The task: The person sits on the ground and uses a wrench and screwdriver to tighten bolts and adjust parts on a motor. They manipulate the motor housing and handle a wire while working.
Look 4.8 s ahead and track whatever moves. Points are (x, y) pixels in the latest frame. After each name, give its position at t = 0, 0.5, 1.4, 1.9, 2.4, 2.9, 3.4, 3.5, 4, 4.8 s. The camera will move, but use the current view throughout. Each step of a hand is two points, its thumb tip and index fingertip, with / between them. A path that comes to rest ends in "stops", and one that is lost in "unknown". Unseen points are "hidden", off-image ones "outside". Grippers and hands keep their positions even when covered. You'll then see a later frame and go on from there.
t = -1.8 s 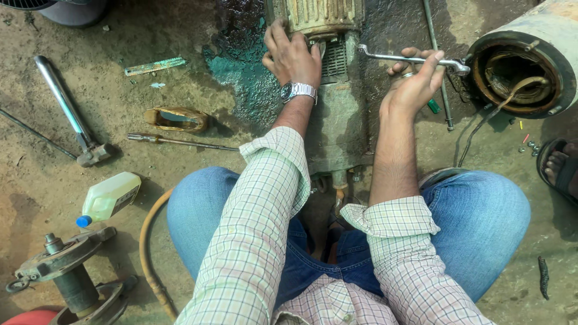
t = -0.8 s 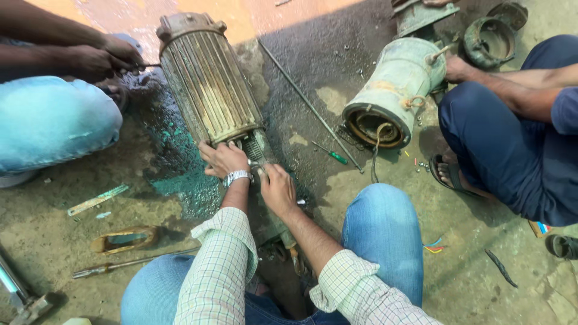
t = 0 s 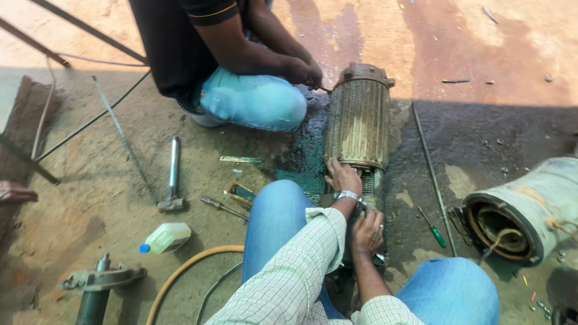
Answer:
right hand: (362, 212)/(368, 208) (359, 210)/(366, 208) (354, 213)/(360, 208) stops

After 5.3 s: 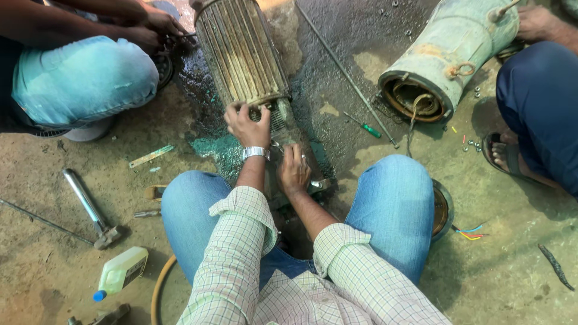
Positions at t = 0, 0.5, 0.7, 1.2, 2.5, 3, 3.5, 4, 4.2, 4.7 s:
silver offset ring wrench: (296, 165) (322, 128) (338, 117) (285, 103) (288, 99) (290, 96) (319, 86) (320, 97) (318, 100) (313, 97)
grey motor power cable: hidden (256, 157) (256, 164) (255, 181) stops
left hand: (264, 108)/(255, 109) (305, 125)/(294, 110) (275, 116)/(259, 107) (269, 121)/(256, 122) (273, 117)/(270, 121) stops
right hand: (286, 156)/(285, 144) (308, 108)/(309, 115) (326, 121)/(331, 120) (276, 106)/(281, 107) (278, 107)/(280, 111) (280, 106)/(282, 110) (313, 77)/(307, 80) (337, 85)/(326, 93) (334, 85)/(324, 95) (328, 86)/(319, 96)

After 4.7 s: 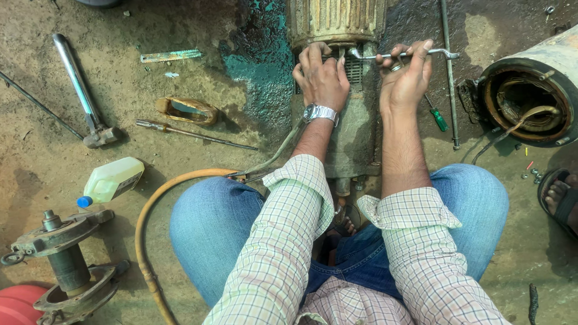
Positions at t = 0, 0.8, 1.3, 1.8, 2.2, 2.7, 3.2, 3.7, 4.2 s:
silver offset ring wrench: (404, 54) (331, 53) (324, 55) (407, 54) (398, 71) (394, 57) (398, 66) (337, 45) (402, 66)
left hand: (340, 62)/(336, 66) (342, 54)/(329, 40) (330, 47)/(302, 34) (356, 61)/(314, 29) (343, 63)/(320, 29) (330, 62)/(322, 40) (327, 65)/(323, 46) (324, 47)/(307, 34) (320, 59)/(320, 47)
right hand: (432, 46)/(412, 55) (309, 51)/(328, 50) (295, 62)/(314, 45) (449, 36)/(424, 44) (440, 64)/(417, 66) (405, 46)/(392, 48) (422, 58)/(406, 61) (333, 41)/(336, 41) (427, 54)/(411, 55)

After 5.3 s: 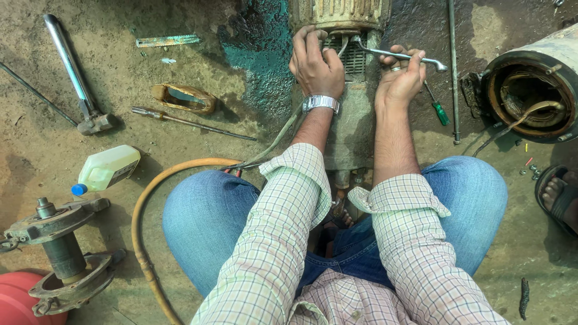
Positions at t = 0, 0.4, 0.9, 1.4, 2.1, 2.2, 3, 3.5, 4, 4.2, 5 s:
silver offset ring wrench: (399, 56) (405, 51) (333, 42) (403, 39) (401, 53) (401, 56) (401, 42) (325, 41) (334, 29) (401, 25) (404, 46)
left hand: (324, 50)/(323, 35) (324, 49)/(323, 34) (314, 34)/(303, 24) (310, 43)/(307, 27) (315, 44)/(310, 28) (316, 44)/(310, 28) (317, 43)/(312, 28) (305, 35)/(298, 26) (320, 76)/(313, 75) (321, 74)/(315, 69) (324, 78)/(320, 77)
right hand: (428, 45)/(413, 46) (433, 36)/(417, 37) (321, 43)/(326, 44) (417, 20)/(399, 26) (435, 37)/(415, 44) (436, 38)/(418, 42) (404, 29)/(393, 32) (305, 50)/(320, 34) (333, 30)/(338, 27) (412, 7)/(397, 19) (433, 32)/(416, 38)

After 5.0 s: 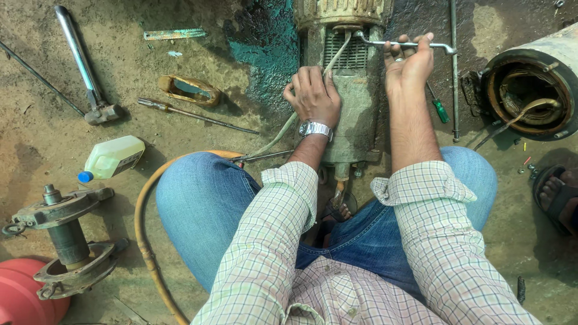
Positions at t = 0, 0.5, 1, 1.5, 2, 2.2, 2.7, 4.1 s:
silver offset ring wrench: (406, 44) (350, 43) (334, 27) (403, 49) (341, 39) (328, 38) stops
left hand: (326, 74)/(322, 72) (332, 78)/(321, 72) (332, 77)/(320, 72) (324, 77)/(319, 71) (329, 77)/(320, 70) (332, 79)/(319, 70) (325, 83)/(315, 71) (334, 79)/(315, 60)
right hand: (435, 30)/(418, 36) (354, 33)/(351, 37) (321, 32)/(327, 35) (437, 39)/(417, 44) (334, 34)/(336, 38) (317, 39)/(323, 36) (313, 40)/(318, 36) (308, 43)/(316, 41)

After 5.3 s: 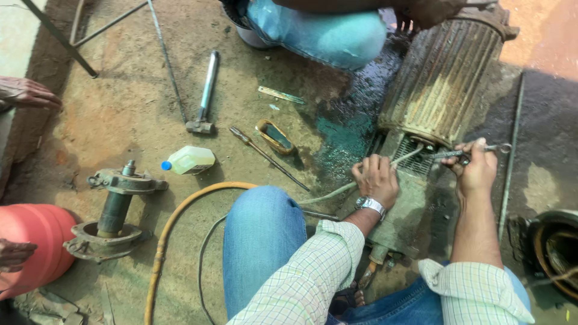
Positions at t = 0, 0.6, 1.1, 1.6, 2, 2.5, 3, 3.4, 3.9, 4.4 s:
silver offset ring wrench: (470, 152) (467, 170) (456, 177) (417, 159) (394, 151) (449, 158) (462, 178) (457, 179) (465, 174) (393, 147)
grey motor power cable: (350, 186) (347, 190) (344, 190) (341, 191) (341, 193) (346, 191) (346, 190) (344, 190) (345, 190) (339, 189)
left hand: (393, 166)/(390, 162) (386, 170)/(383, 167) (382, 170)/(379, 167) (385, 173)/(379, 170) (393, 180)/(378, 165) (387, 173)/(384, 168) (384, 171)/(382, 169) (384, 168)/(379, 168) (384, 169)/(378, 168) (386, 167)/(374, 162)
right hand: (481, 139)/(467, 147) (503, 168)/(484, 171) (485, 178)/(470, 177) (407, 156)/(408, 156) (373, 161)/(384, 149) (456, 149)/(441, 155) (501, 182)/(481, 178) (499, 184)/(481, 179) (495, 172)/(479, 170) (366, 161)/(381, 143)

